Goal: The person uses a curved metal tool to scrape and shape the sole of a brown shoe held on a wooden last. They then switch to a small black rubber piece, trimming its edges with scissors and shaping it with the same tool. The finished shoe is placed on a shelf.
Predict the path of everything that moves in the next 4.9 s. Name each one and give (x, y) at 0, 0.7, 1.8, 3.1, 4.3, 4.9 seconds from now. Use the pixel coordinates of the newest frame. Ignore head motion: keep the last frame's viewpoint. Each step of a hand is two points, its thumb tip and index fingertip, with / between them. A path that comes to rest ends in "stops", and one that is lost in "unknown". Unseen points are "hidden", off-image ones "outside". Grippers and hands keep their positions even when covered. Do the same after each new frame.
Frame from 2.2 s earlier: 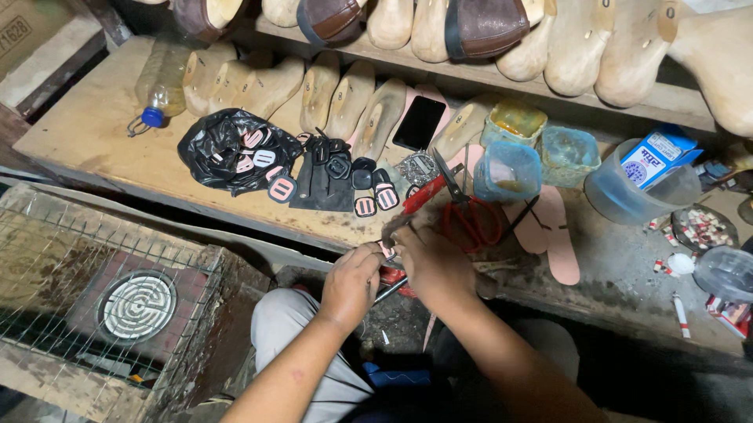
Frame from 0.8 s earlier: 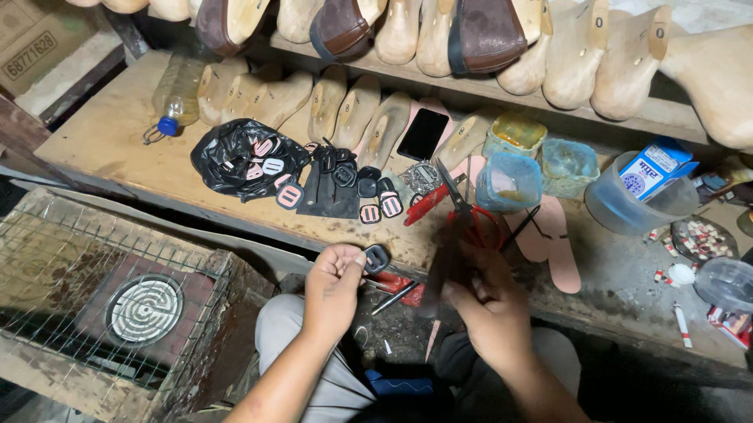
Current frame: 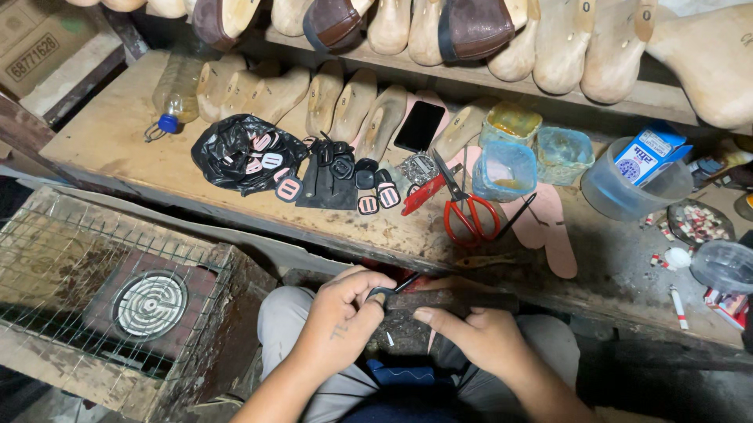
cobbler's hammer with curved metal head and wooden handle: (441, 301) (422, 334) (419, 325) (404, 236) (407, 234) (430, 241)
small black covered buckle with pink backing: (380, 294) (380, 287) (387, 286) (382, 230) stops
left hand: (378, 303)/(390, 289) (378, 295)/(381, 281) (377, 290)/(384, 280) (377, 255)/(379, 244) (375, 254)/(376, 244) (381, 237)/(382, 230)
right hand: (422, 315)/(418, 299) (404, 336)/(406, 313) (391, 321)/(403, 312) (406, 243)/(403, 229) (410, 247)/(402, 230) (441, 253)/(432, 231)

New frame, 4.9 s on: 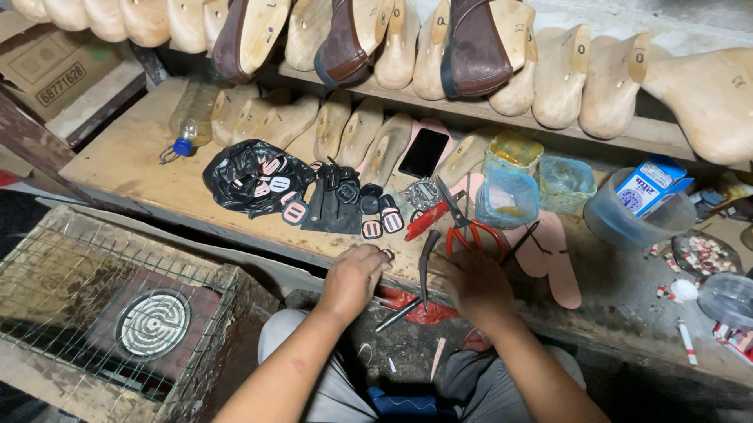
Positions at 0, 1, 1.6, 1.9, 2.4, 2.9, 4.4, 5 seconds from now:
cobbler's hammer with curved metal head and wooden handle: (433, 268) (437, 266) (416, 256) (423, 273) stops
red-handled scissors: (465, 224) (465, 224) (465, 224) (460, 225) (463, 226) (407, 346) (407, 350) (396, 351)
small black covered buckle with pink backing: (386, 254) (368, 204) stops
small black covered buckle with pink backing: (372, 229) hidden (365, 282) (359, 297) (359, 288) (354, 284) stops
left hand: (384, 263)/(384, 256) (368, 223)/(369, 214) (363, 286)/(361, 264) (360, 294)/(359, 279) (350, 291)/(351, 281) (343, 286)/(342, 274) (335, 282)/(339, 271) (337, 287)/(343, 279)
right hand: (443, 280)/(434, 258) (441, 283)/(434, 259) (406, 280)/(408, 252) (450, 253)/(460, 252) (465, 255)/(473, 252) (420, 374)/(411, 358) (415, 369)/(410, 367) (402, 374)/(400, 371)

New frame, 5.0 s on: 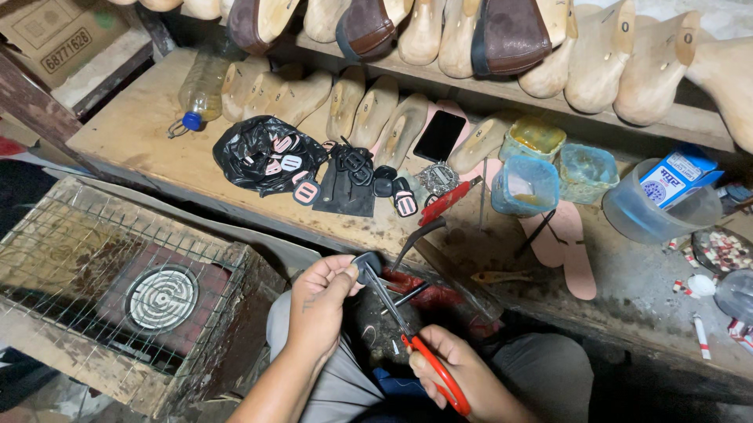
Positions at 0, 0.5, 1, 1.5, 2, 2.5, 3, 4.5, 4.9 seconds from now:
red-handled scissors: (409, 336) (410, 337) (407, 338) (415, 337) (412, 341) (410, 341) (409, 341) (420, 348) (419, 350)
small black covered buckle with pink backing: (367, 266) (369, 270) (368, 276) (366, 266) (367, 272) (367, 273) (367, 272) (371, 281) (369, 283)
right hand: (415, 359)/(412, 355) (411, 359)/(412, 358) (412, 366)/(405, 358) (421, 367)/(414, 363) (418, 367)/(411, 362) (412, 365)/(409, 362) (409, 365)/(408, 364) (424, 373)/(420, 365) (421, 374)/(422, 368)

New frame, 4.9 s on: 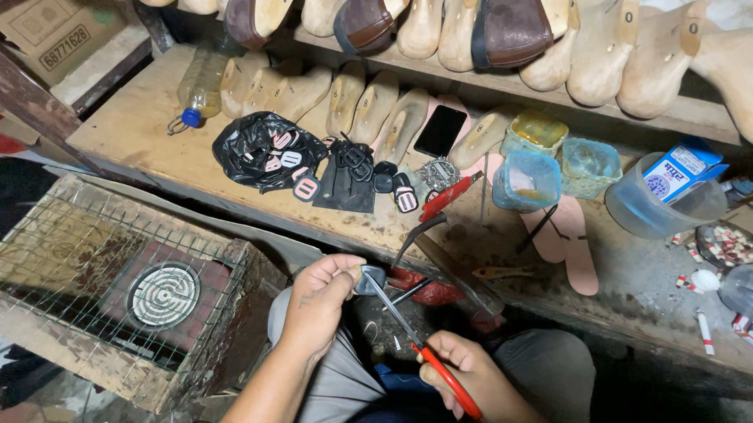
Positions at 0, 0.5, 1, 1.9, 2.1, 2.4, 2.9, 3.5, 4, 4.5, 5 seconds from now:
small black covered buckle with pink backing: (369, 280) (362, 264) (365, 268) (368, 266) (368, 271) stops
right hand: (421, 369)/(423, 364) (422, 373)/(416, 361) (414, 379)/(427, 362) (417, 374)/(432, 347) (412, 375)/(429, 350) (409, 376)/(428, 363) (412, 372)/(428, 366) (413, 373)/(425, 368) (412, 372)/(430, 359) (408, 370)/(424, 333) (411, 370)/(418, 348)

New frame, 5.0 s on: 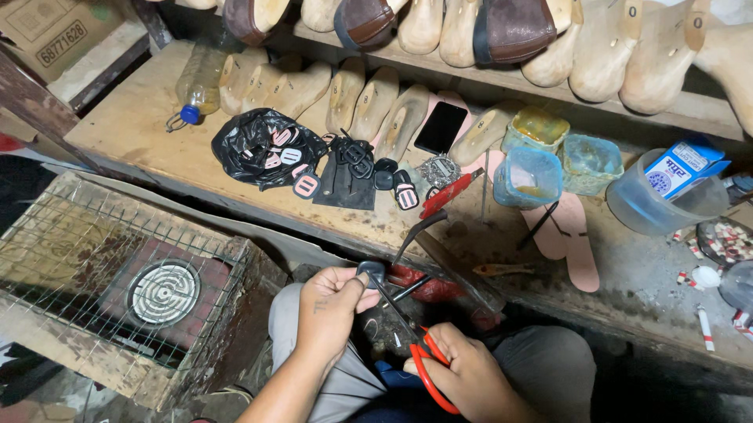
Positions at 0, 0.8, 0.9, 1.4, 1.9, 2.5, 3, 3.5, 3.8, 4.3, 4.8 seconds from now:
left hand: (363, 276)/(365, 274) (352, 264)/(355, 256) (358, 270)/(360, 261) (352, 263)/(364, 270) (358, 265)/(371, 269) (357, 267)/(371, 269) (355, 268)/(369, 270) (354, 266)/(368, 270) (356, 263)/(371, 268) (355, 264)/(369, 273) (359, 270)/(371, 281)
right hand: (413, 367)/(419, 345) (420, 379)/(418, 356) (423, 376)/(416, 360) (425, 372)/(418, 363) (422, 357)/(414, 359) (416, 362)/(413, 359) (415, 366)/(412, 360) (414, 363)/(413, 361) (416, 365)/(415, 363) (428, 368)/(417, 368) (424, 372)/(417, 367)

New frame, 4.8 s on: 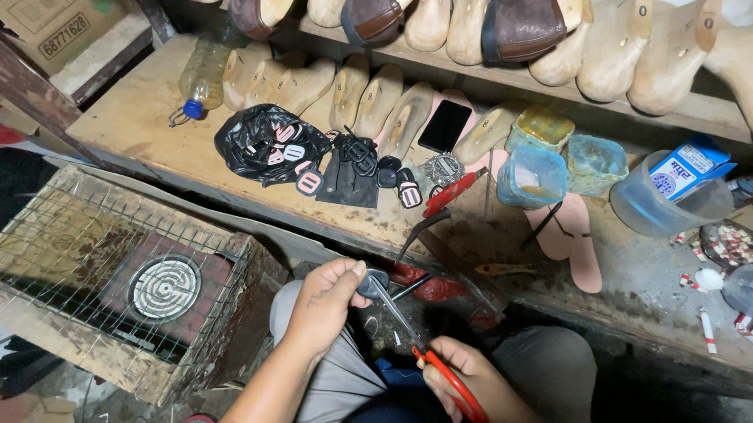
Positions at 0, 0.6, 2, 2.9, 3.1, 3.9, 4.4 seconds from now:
red-handled scissors: (424, 349) (425, 351) (424, 342) (421, 342) (421, 342) (421, 343) (492, 234)
small black covered buckle with pink backing: (373, 283) (373, 273) (378, 274) (377, 270) (377, 270) (379, 272) (347, 275)
left hand: (362, 267)/(374, 279) (360, 267)/(367, 272) (370, 280)/(373, 276) (369, 274)/(369, 275) (368, 274)/(368, 275) (371, 275)/(371, 277) (346, 279)/(346, 269)
right hand: (425, 370)/(419, 365) (423, 379)/(425, 367) (414, 376)/(431, 342) (422, 365)/(419, 362) (421, 365)/(421, 363) (421, 368)/(427, 368) (493, 261)/(504, 249)

